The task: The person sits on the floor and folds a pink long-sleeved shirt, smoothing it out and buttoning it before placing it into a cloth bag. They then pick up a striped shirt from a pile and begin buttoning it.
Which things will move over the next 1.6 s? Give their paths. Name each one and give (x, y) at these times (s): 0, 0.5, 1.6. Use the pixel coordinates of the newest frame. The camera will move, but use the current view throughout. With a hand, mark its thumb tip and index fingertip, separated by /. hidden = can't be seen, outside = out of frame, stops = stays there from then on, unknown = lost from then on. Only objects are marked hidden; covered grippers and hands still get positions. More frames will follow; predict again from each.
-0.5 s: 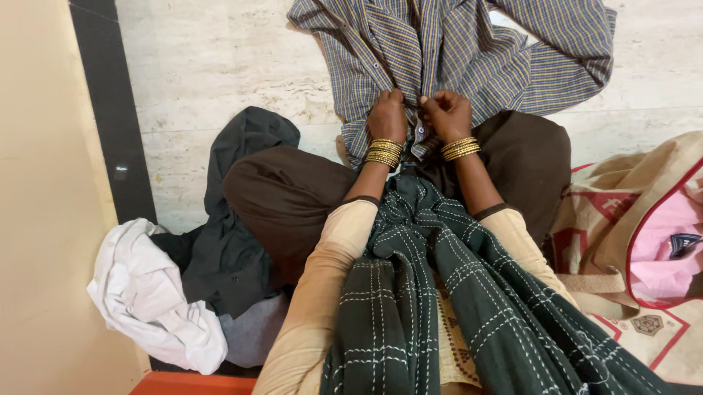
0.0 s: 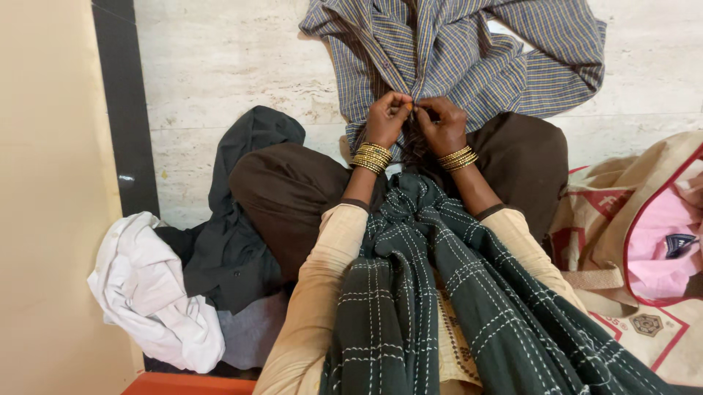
left hand: (410, 105)/(410, 101) (407, 107)/(407, 104) (412, 125)/(411, 117)
right hand: (419, 109)/(421, 103) (414, 112)/(417, 107) (434, 95)/(430, 97)

